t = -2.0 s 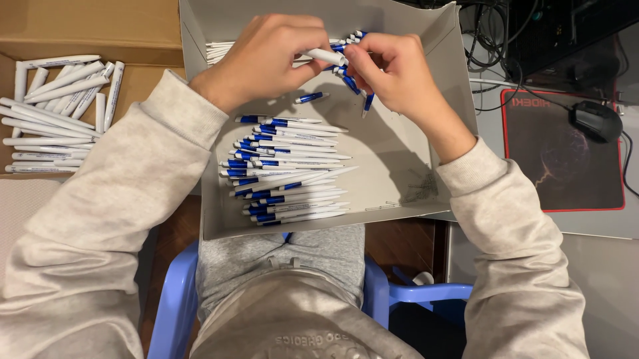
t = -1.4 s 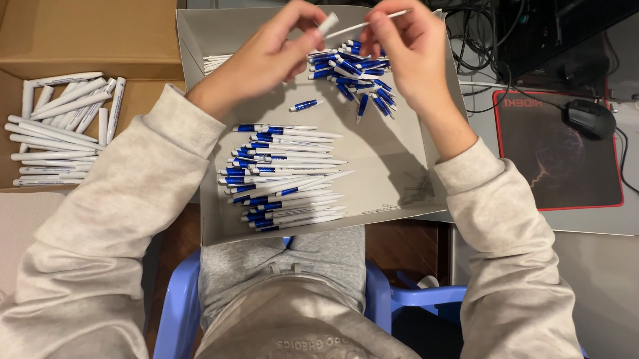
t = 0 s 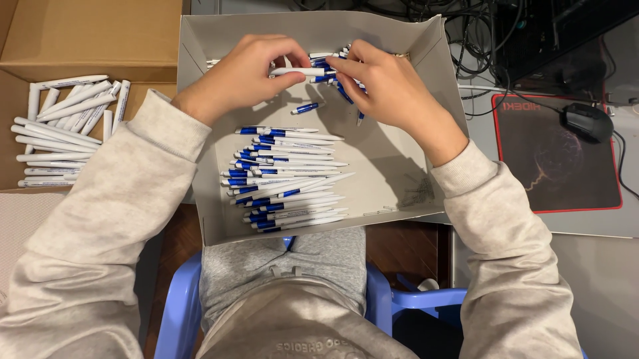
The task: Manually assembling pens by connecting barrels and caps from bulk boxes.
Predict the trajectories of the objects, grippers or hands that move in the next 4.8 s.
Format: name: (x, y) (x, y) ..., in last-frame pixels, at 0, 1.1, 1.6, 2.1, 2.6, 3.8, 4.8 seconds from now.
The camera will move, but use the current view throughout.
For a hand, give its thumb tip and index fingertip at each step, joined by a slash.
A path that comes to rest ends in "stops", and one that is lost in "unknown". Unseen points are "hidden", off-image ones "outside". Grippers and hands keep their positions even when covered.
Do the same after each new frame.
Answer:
white pen barrel: (292, 72) (292, 70) (285, 46) (304, 79) (307, 73) (300, 59) (302, 60)
blue and white pen cap: (306, 108) (305, 110) (346, 37) (343, 39) (339, 45) (340, 59) (338, 59)
left hand: (304, 76)/(306, 71) (302, 65)/(312, 41) (289, 43)/(308, 6) (314, 82)/(320, 65) (313, 79)/(316, 66) (317, 63)/(315, 56) (313, 62)/(310, 60)
right hand: (344, 74)/(329, 64) (319, 122)/(305, 108) (346, 53)/(347, 28) (349, 44)/(343, 25) (342, 55)/(341, 32) (335, 58)/(328, 58) (335, 61)/(339, 61)

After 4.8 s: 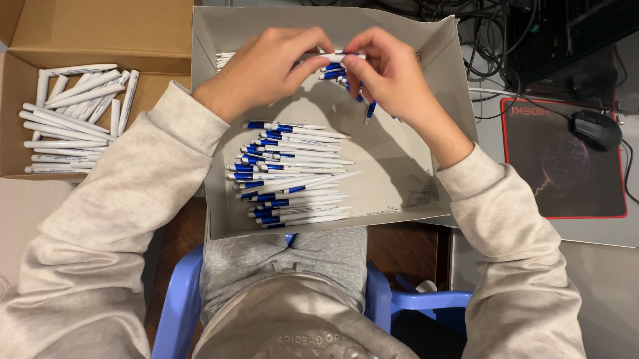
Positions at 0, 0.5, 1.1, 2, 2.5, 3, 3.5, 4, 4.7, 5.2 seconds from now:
white pen barrel: (315, 57) (315, 56) (315, 60) (317, 59) (322, 53) (341, 44) (340, 106) (378, 84) (404, 89) (402, 89)
blue and white pen cap: (351, 57) (351, 55) (348, 59) (351, 58) (357, 53) (369, 47) (358, 56) (395, 36) hidden hidden
left hand: (326, 59)/(322, 56) (327, 60)/(328, 51) (331, 71)/(338, 42) (334, 64)/(330, 53) (335, 63)/(326, 54) (328, 57)/(313, 69) (367, 88)/(363, 95) (273, 97)/(271, 100) (275, 108)/(268, 110) (275, 107)/(269, 109)
right hand: (348, 59)/(352, 59) (347, 59)/(350, 55) (352, 44)/(357, 78) (346, 60)/(353, 63) (353, 55)/(351, 49) (376, 28)/(367, 67) (367, 39)/(354, 51) (400, 19)/(404, 33) (441, 15)/(417, 41) (442, 11)/(408, 38)

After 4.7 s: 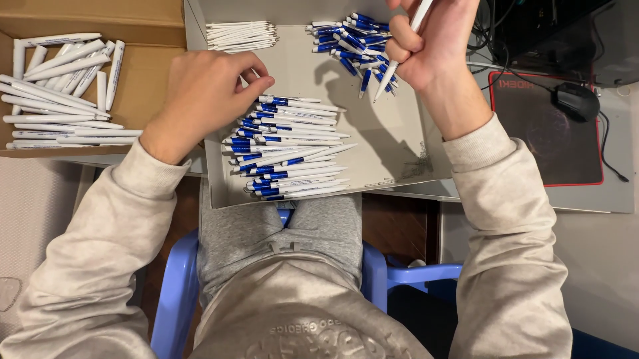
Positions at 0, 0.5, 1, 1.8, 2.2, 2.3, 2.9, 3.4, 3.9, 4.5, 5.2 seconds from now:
white pen barrel: (399, 53) (397, 52) (358, 108) (326, 66) (339, 64) (339, 63) (341, 62) (333, 74) (340, 70) (327, 87) (323, 96)
blue and white pen cap: hidden hidden (329, 72) (278, 58) (286, 62) (287, 60) (291, 62) (293, 68) (282, 54) (292, 45) (298, 48)
left hand: (269, 79)/(262, 82) (270, 77)/(263, 80) (327, 83)/(329, 63) (281, 58)/(289, 62) (281, 55)/(285, 70) (282, 55)/(286, 71) (283, 57)/(289, 71) (285, 60)/(288, 76) (284, 59)/(290, 43) (289, 52)/(285, 17) (298, 46)/(293, 27)
right hand: outside/(412, 3) outside (325, 37)/(303, 34) (340, 65)/(340, 77) (342, 64)/(350, 68) (352, 54)/(345, 58) (341, 67)/(344, 59) (344, 60)/(343, 91) (337, 73)/(328, 78) (327, 94)/(321, 86) (321, 108)/(317, 98)

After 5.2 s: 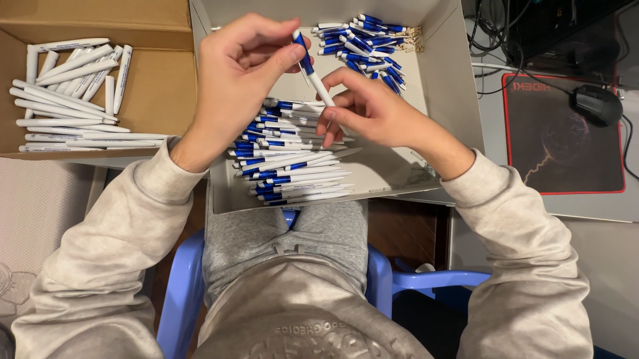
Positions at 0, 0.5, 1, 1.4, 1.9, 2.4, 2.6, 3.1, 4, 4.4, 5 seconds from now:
white pen barrel: (327, 102) (328, 106) (329, 105) (330, 105) (331, 101) (339, 74) (341, 72) (335, 77) (338, 74) (338, 71) (343, 80)
blue and white pen cap: (303, 54) (303, 53) (303, 54) (305, 58) (305, 56) (299, 45) (294, 54) (288, 51) (294, 35) (295, 39) (300, 41)
left hand: (303, 52)/(297, 33) (303, 51)/(297, 29) (302, 52)/(294, 29) (307, 60)/(296, 43) (310, 62)/(297, 47) (305, 55)/(285, 30) (303, 67)/(295, 44) (293, 59)/(290, 29) (296, 42)/outside (300, 46)/(296, 0) (307, 48)/(287, 26)
right hand: (326, 114)/(322, 103) (325, 115)/(322, 105) (326, 114)/(321, 104) (327, 113)/(321, 104) (331, 107)/(319, 98) (336, 81)/(323, 67) (342, 76)/(338, 66) (345, 72)/(332, 77) (336, 87)/(328, 59) (339, 80)/(344, 75) (337, 84)/(338, 81)

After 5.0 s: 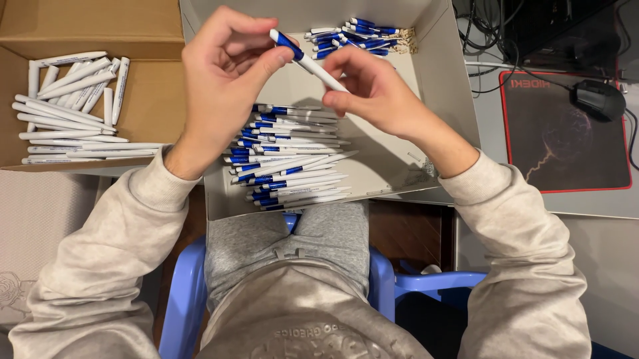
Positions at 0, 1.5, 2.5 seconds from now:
white pen barrel: (332, 82) (325, 101) (286, 165)
blue and white pen cap: (287, 45) (299, 57) (249, 166)
left hand: (294, 52)/(273, 31) (301, 63)/(298, 42) (80, 73)/(71, 76)
right hand: (327, 86)/(328, 83) (320, 105)/(317, 128) (293, 173)/(277, 162)

